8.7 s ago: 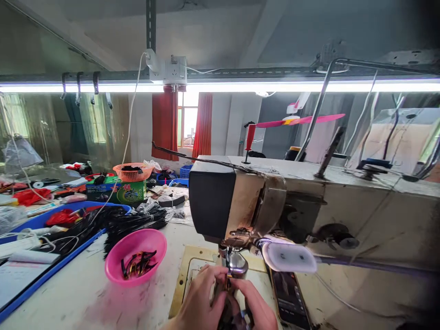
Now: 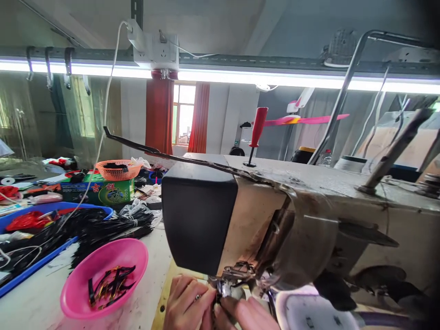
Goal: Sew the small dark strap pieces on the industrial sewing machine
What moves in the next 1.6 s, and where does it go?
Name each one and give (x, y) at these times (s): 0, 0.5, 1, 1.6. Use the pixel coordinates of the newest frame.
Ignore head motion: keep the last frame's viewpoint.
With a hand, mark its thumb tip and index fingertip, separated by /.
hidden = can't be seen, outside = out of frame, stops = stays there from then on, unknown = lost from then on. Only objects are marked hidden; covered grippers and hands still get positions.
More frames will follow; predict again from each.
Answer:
left hand: (202, 297)/(214, 295) (202, 299)/(216, 295) (226, 266)/(228, 277) (224, 286)/(215, 295)

